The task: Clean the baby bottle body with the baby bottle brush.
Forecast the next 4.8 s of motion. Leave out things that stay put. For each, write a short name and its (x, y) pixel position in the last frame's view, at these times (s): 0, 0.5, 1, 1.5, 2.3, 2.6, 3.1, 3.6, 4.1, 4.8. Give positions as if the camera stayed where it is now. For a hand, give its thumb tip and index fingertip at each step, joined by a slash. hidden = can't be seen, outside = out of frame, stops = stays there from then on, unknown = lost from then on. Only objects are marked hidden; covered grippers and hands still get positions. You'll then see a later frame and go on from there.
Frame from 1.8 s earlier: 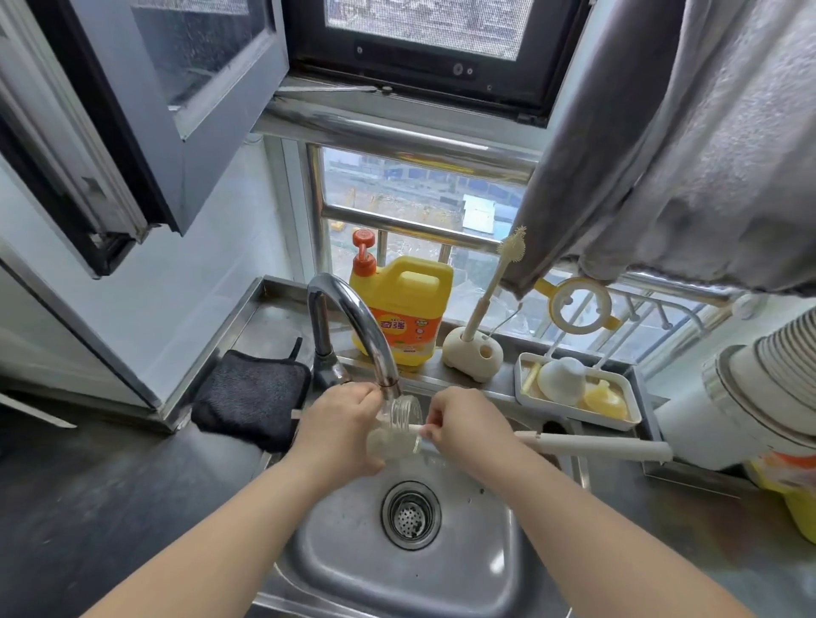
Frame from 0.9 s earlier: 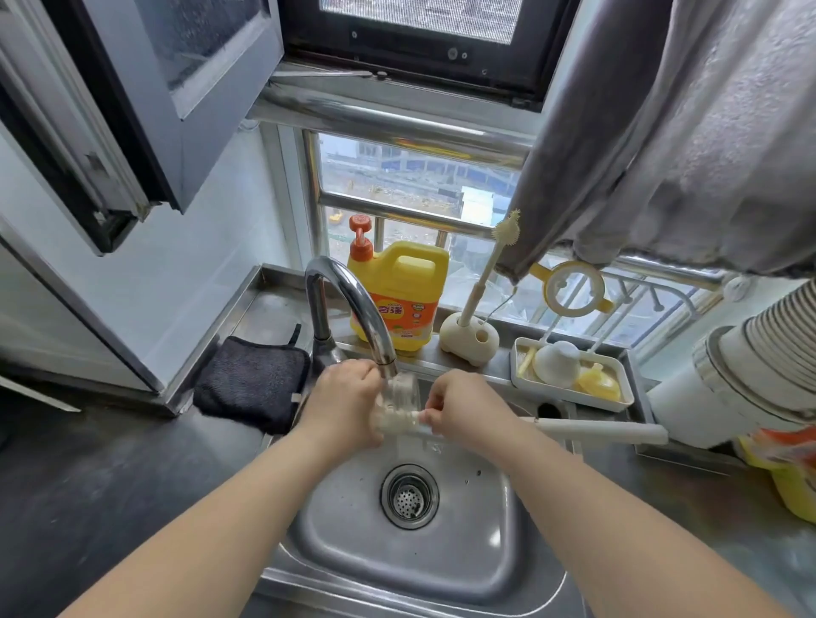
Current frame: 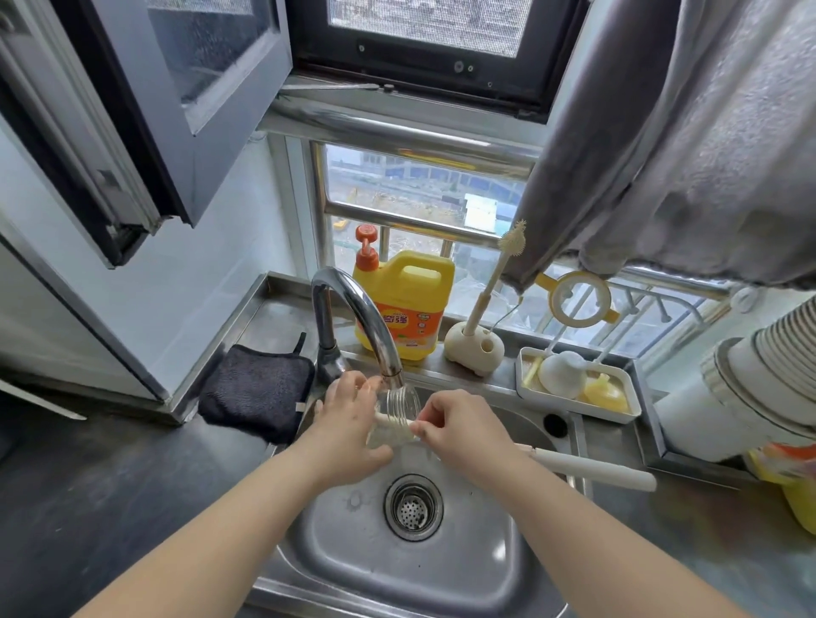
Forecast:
clear baby bottle: (383, 415) (372, 409) (380, 407) (358, 406) (374, 422) (366, 425) (371, 415) (369, 416) (372, 413) (363, 414)
long white bottle brush: (513, 451) (519, 437) (521, 423) (515, 429) (502, 447) (514, 398) (506, 459) (519, 402) (518, 437) (509, 453)
left hand: (392, 443)/(379, 383) (382, 422)/(373, 377) (379, 451)/(378, 392) (374, 418)/(362, 358) (379, 453)/(375, 378) (376, 460)/(372, 388) (369, 443)/(377, 368) (375, 446)/(373, 371) (380, 444)/(376, 372) (371, 456)/(366, 381)
right hand: (409, 423)/(421, 434) (423, 424)/(432, 431) (424, 414)/(435, 421) (421, 418)/(431, 424) (399, 426)/(410, 434) (431, 408)/(430, 407) (406, 432)/(422, 455) (447, 416)/(438, 404) (425, 425)/(433, 436) (415, 433)/(427, 448)

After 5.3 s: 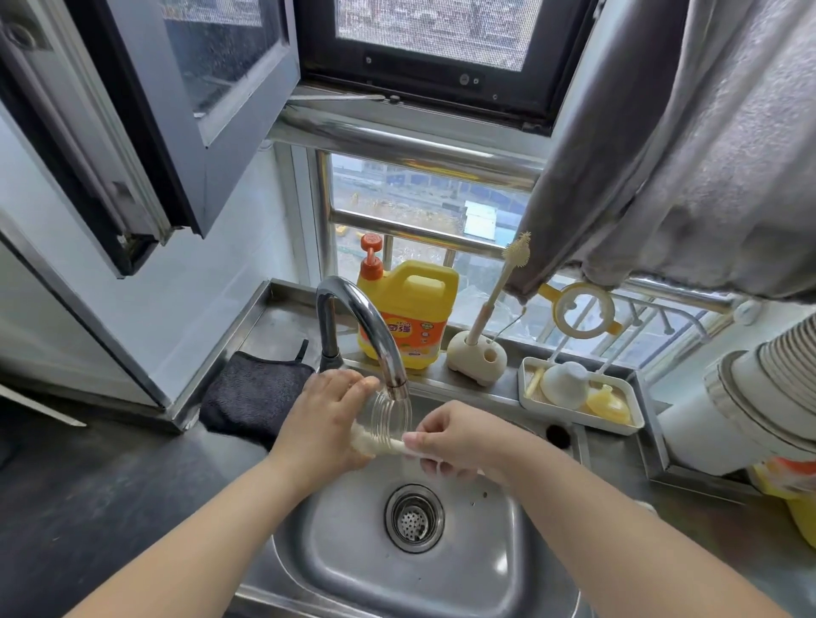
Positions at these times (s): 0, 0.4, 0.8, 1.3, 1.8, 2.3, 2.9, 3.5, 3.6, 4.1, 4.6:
clear baby bottle: (371, 420) (374, 434) (374, 440) (375, 431) (375, 437) (375, 437) (385, 433) (369, 424) (366, 422) (368, 428) (336, 406)
long white bottle brush: (507, 475) (506, 480) (523, 442) (499, 487) (511, 476) (519, 420) (518, 483) (517, 403) (515, 432) (516, 418) (585, 486)
left hand: (372, 478)/(377, 387) (378, 455)/(376, 385) (376, 476)/(379, 410) (365, 495)/(377, 400) (367, 496)/(379, 409) (381, 469)/(384, 384) (392, 460)/(381, 383) (371, 456)/(368, 384) (369, 456)/(371, 383) (366, 451)/(367, 379) (322, 380)/(318, 382)
right hand: (403, 436)/(416, 465) (410, 443)/(423, 464) (431, 433)/(435, 438) (402, 454)/(409, 471) (408, 454)/(423, 468) (451, 463)/(439, 436) (413, 437)/(417, 461) (442, 408)/(427, 403) (430, 420)/(425, 420) (426, 411)/(433, 413) (484, 445)/(488, 455)

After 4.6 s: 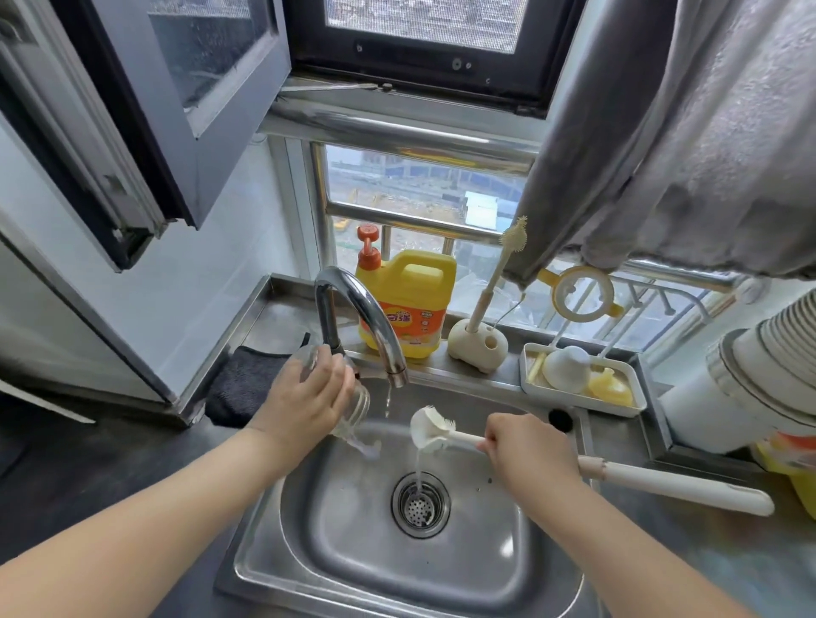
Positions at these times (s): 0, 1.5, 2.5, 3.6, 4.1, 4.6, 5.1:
clear baby bottle: (338, 395) (376, 409) (377, 404) (367, 409) (374, 417) (383, 414) (374, 416)
long white bottle brush: (587, 466) (509, 446) (521, 391) (510, 466) (513, 435) (503, 467) (525, 389)
left hand: (324, 370)/(320, 372) (377, 474)/(367, 388) (375, 450)/(367, 379) (356, 468)/(361, 387) (376, 454)/(373, 391) (388, 445)/(383, 383) (380, 451)/(381, 384)
right hand: (486, 429)/(490, 439) (405, 425)/(420, 448) (445, 407)/(439, 393) (412, 434)/(428, 454) (404, 418)/(416, 425) (420, 418)/(429, 437) (450, 403)/(443, 399)

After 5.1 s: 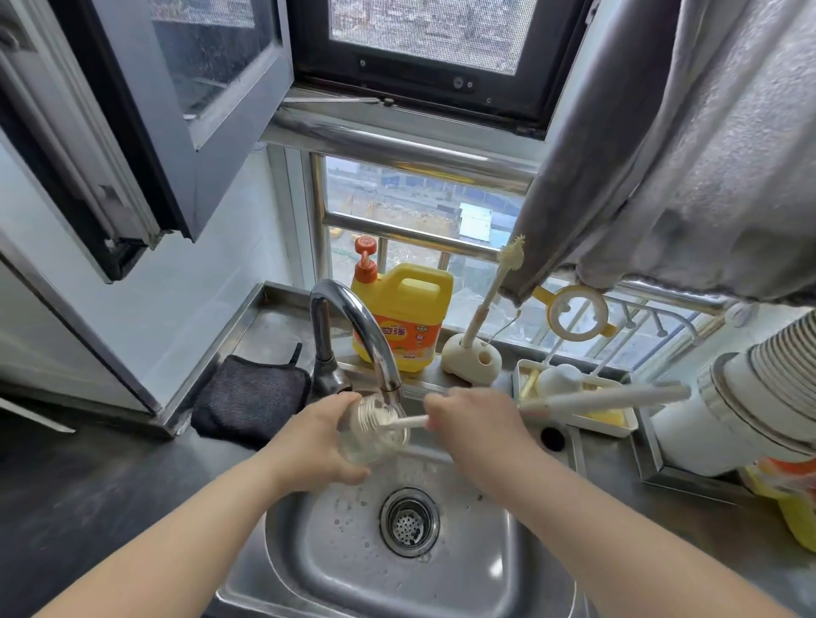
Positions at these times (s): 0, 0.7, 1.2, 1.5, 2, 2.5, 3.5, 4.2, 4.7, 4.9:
clear baby bottle: (366, 433) (369, 431) (369, 430) (360, 431) (364, 426) (375, 432) (367, 438) (351, 431) (343, 417) (332, 413)
long white bottle brush: (520, 409) (513, 407) (507, 450) (516, 390) (490, 469) (479, 507) (506, 440) (562, 475) (567, 497) (572, 498)
left hand: (371, 470)/(374, 400) (374, 473)/(374, 399) (371, 464)/(372, 384) (359, 466)/(362, 390) (368, 473)/(363, 392) (360, 472)/(377, 402) (370, 473)/(380, 404) (309, 451)/(339, 395) (333, 403)/(346, 392) (319, 421)/(322, 379)
right hand: (444, 422)/(437, 418) (414, 414)/(423, 413) (410, 442)/(428, 456) (450, 425)/(450, 415) (397, 430)/(411, 457) (404, 439)/(404, 463) (405, 443)/(413, 447) (453, 446)/(470, 454) (462, 456)/(476, 465) (465, 452)/(478, 462)

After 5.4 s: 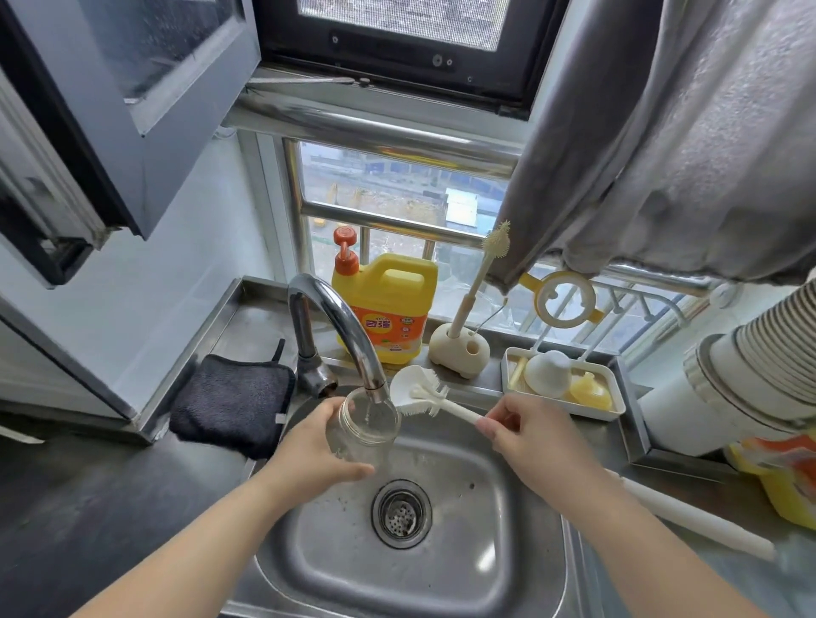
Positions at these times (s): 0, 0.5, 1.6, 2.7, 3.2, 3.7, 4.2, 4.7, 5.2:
long white bottle brush: (576, 466) (512, 392) (487, 436) (496, 421) (504, 418) (502, 440) (489, 485) (501, 430) (503, 403)
left hand: (376, 478)/(361, 404) (379, 466)/(368, 394) (360, 466)/(353, 392) (365, 462)/(354, 387) (371, 465)/(362, 392) (369, 470)/(368, 392) (361, 475)/(369, 409) (362, 464)/(358, 394) (368, 454)/(365, 376)
right hand: (473, 417)/(486, 432) (431, 399)/(425, 402) (397, 435)/(401, 446) (404, 415)/(412, 424) (411, 413)/(415, 418) (406, 423)/(416, 435) (402, 437)/(406, 452) (414, 432)/(411, 437) (419, 406)/(413, 409)

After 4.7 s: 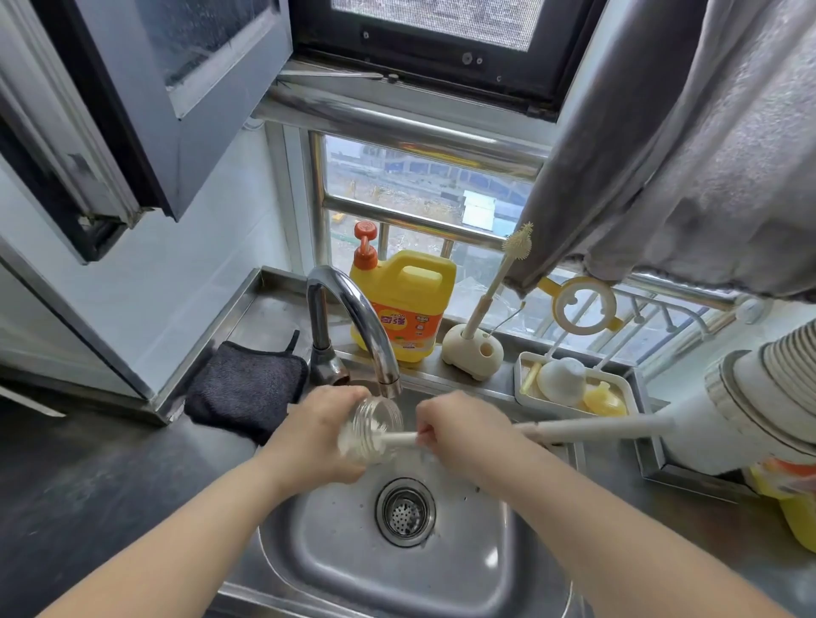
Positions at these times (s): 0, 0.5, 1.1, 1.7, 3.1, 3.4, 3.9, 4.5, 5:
clear baby bottle: (363, 431) (369, 417) (358, 422) (354, 413) (363, 410) (368, 423) (365, 427) (361, 426) (358, 423)
long white bottle brush: (513, 433) (517, 406) (514, 430) (504, 452) (487, 495) (517, 419) (514, 411) (502, 404) (511, 399)
left hand: (371, 458)/(370, 388) (377, 449)/(377, 370) (360, 454)/(372, 378) (357, 448)/(374, 370) (368, 462)/(368, 381) (374, 455)/(376, 388) (370, 460)/(378, 384) (368, 463)/(375, 382) (362, 463)/(369, 389)
right hand: (424, 429)/(421, 434) (431, 404)/(425, 406) (433, 427)/(422, 431) (411, 432)/(414, 441) (403, 439)/(408, 458) (438, 433)/(426, 414) (435, 415)/(421, 410) (436, 436)/(422, 415) (429, 410)/(421, 408)

